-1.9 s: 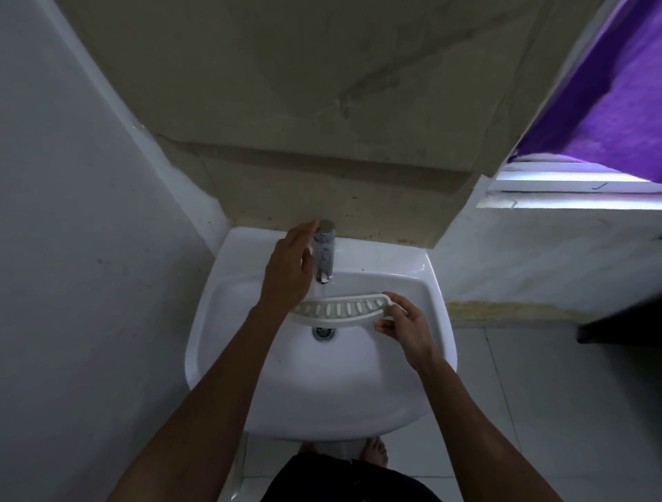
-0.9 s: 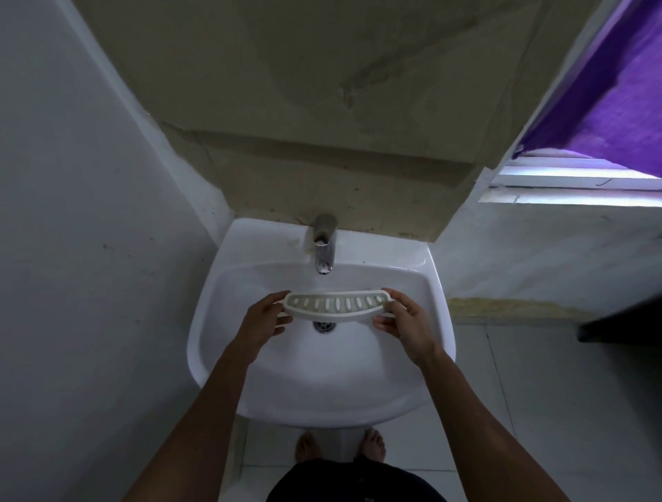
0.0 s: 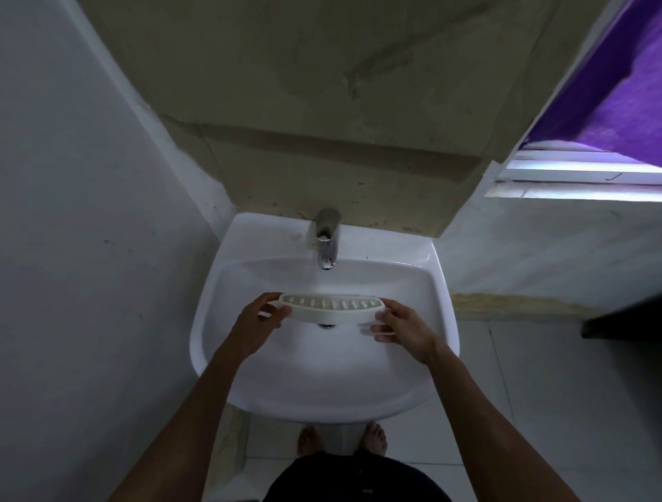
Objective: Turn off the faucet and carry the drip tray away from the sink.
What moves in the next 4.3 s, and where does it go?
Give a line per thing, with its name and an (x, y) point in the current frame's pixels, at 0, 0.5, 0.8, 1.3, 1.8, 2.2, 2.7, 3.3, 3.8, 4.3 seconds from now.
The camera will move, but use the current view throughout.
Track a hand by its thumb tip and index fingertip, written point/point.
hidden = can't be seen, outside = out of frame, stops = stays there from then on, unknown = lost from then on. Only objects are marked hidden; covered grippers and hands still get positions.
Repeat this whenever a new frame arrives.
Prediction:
white slotted drip tray: (331, 307) (326, 310) (327, 310) (327, 311) (327, 307) (334, 307) (372, 304) (597, 319) outside outside
left hand: (288, 308)/(286, 298) (281, 282)/(277, 315) (280, 285)/(275, 320) (278, 294)/(275, 326) (276, 291)/(275, 326) (286, 303)/(286, 303) (318, 303)/(322, 285) (531, 295)/(536, 283) outside outside
right hand: (377, 315)/(370, 303) (373, 306)/(365, 333) (377, 301)/(368, 336) (377, 295)/(374, 331) (378, 289)/(374, 325) (385, 307)/(378, 307) (427, 313)/(423, 292) outside outside outside

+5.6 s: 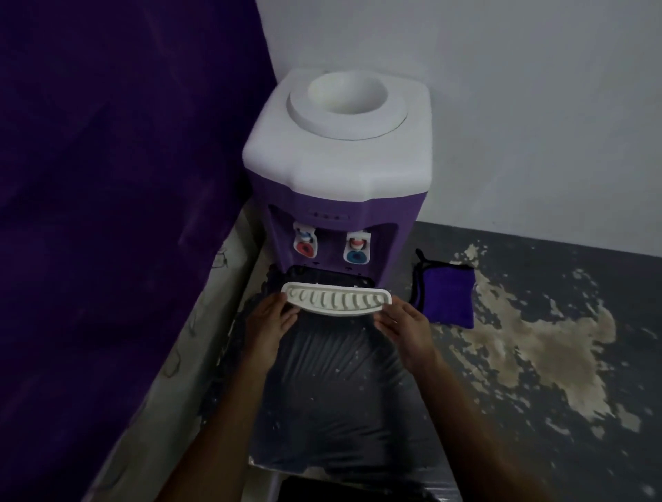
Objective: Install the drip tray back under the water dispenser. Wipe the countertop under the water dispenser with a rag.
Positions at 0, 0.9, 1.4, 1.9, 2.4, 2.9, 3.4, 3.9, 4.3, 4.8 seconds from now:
white slotted drip tray: (337, 299) (331, 276) stops
purple rag with black trim: (445, 294) (445, 294) (445, 294) (445, 294) (445, 294) (445, 294) (445, 294) (443, 291) (439, 302) (421, 312)
left hand: (286, 296)/(289, 292) (297, 271)/(300, 272) (296, 272)/(300, 273) (296, 273)/(297, 275) (296, 272)/(299, 274) (305, 278)/(305, 283) (381, 306)/(385, 308) (437, 288)/(426, 276) (440, 291)/(418, 287) (410, 290)/(400, 293)
right hand: (384, 307)/(380, 300) (371, 286)/(369, 288) (372, 280)/(384, 286) (370, 281)/(380, 286) (371, 281)/(382, 289) (373, 282)/(378, 289) (414, 288)/(418, 291) (448, 285)/(469, 279) (452, 287)/(466, 287) (443, 291)/(443, 285)

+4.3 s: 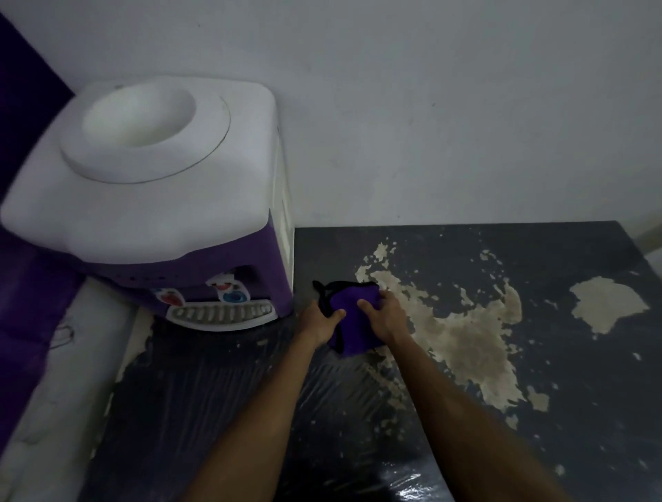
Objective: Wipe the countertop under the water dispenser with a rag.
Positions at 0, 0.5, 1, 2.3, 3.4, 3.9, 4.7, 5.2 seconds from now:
purple rag with black trim: (352, 316) (328, 336) (276, 362) (245, 330) (240, 330) (248, 330) stops
left hand: (345, 308)/(326, 304) (310, 317)/(302, 321) (235, 337)/(239, 345) (208, 319)/(219, 327) (190, 313)/(226, 326) (185, 316)/(224, 331) (188, 313)/(226, 316) (173, 313)/(222, 317)
right hand: (359, 299)/(377, 293) (343, 311)/(345, 302) (297, 329)/(295, 333) (231, 340)/(255, 309) (224, 343)/(237, 308) (239, 338)/(256, 312) (228, 340)/(244, 308) (222, 344)/(240, 313)

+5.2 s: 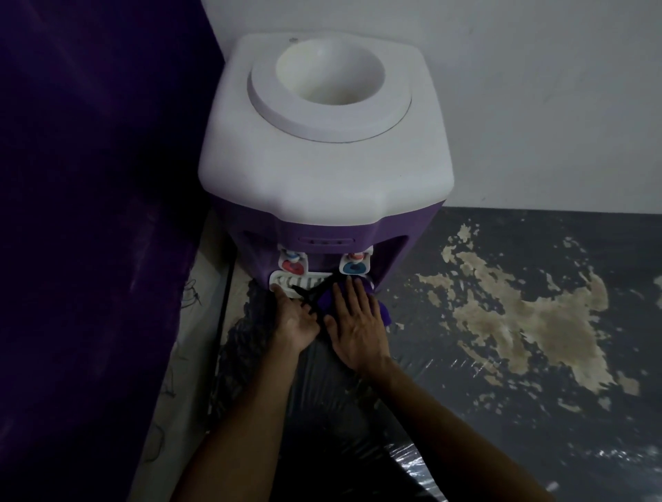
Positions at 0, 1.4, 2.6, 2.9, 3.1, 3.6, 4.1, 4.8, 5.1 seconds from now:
left hand: (277, 281)/(314, 288) (298, 286)/(299, 287) (294, 287)/(301, 286) (294, 287)/(304, 286) (294, 286)/(302, 286) (294, 287)/(299, 287) (293, 287)/(298, 286) (294, 285)/(299, 286) (292, 284)/(309, 288)
right hand: (330, 314)/(340, 286) (329, 314)/(343, 282) (339, 326)/(336, 292) (342, 320)/(335, 293) (331, 329)/(330, 291) (343, 329)/(343, 296) (346, 321)/(340, 293) (347, 317)/(348, 286) (331, 324)/(324, 290)

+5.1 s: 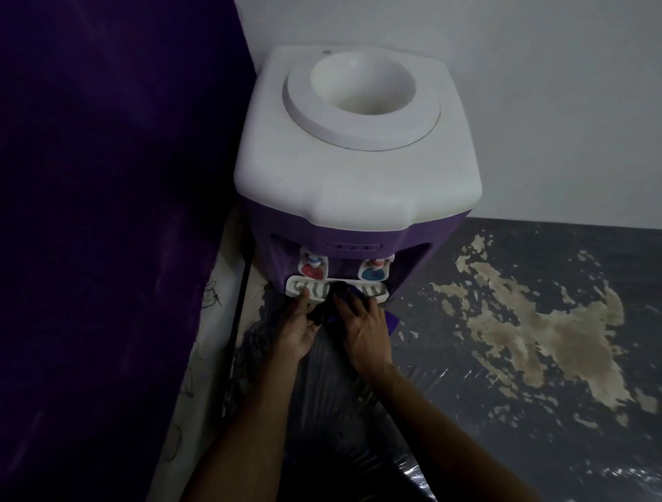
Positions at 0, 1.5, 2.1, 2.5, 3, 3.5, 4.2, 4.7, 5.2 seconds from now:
white slotted drip tray: (335, 290) (338, 289) (366, 293) (336, 288) stops
purple rag with black trim: (352, 309) (341, 308) (340, 303) (350, 305) (377, 307) (372, 321) (354, 355) (354, 355) (356, 346)
left hand: (308, 289)/(324, 294) (290, 287)/(317, 291) (294, 292)/(311, 287) (294, 286)/(314, 292) (297, 287)/(311, 293) (297, 288)/(310, 291) (298, 289)/(310, 289) (297, 285)/(306, 301) (301, 308)/(302, 306)
right hand: (346, 329)/(339, 296) (320, 324)/(313, 287) (299, 323)/(292, 288) (337, 328)/(319, 309) (361, 324)/(353, 308) (380, 324)/(375, 305) (362, 300)/(358, 309) (359, 305)/(365, 308) (359, 344)/(369, 329)

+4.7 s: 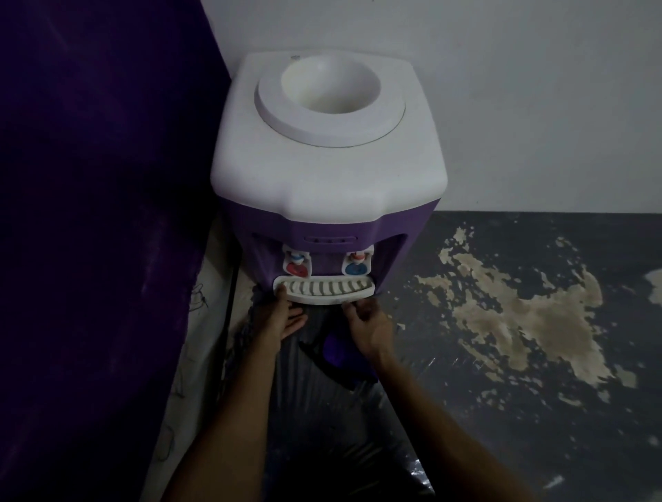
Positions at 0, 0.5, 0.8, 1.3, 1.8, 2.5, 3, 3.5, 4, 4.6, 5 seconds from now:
purple rag with black trim: (342, 351) (345, 341) (341, 332) (320, 339) (298, 329) (313, 341) (345, 337) (414, 311) (422, 324) (485, 284) (492, 278)
left hand: (285, 285)/(295, 300) (290, 307)/(291, 305) (282, 302)/(285, 301) (268, 303)/(273, 296) (259, 315)/(263, 309) (289, 329)/(277, 325) (331, 337)/(316, 315) (377, 332)/(372, 324) (411, 322)/(395, 325) (459, 259)/(457, 250) (468, 261)/(462, 252)
right hand: (345, 300)/(352, 303) (348, 338)/(357, 324) (345, 333)/(356, 309) (298, 339)/(311, 312) (278, 332)/(282, 303) (341, 341)/(340, 322) (355, 356)/(349, 330) (417, 329)/(419, 305) (420, 307)/(431, 301) (495, 274)/(509, 253) (506, 254)/(507, 246)

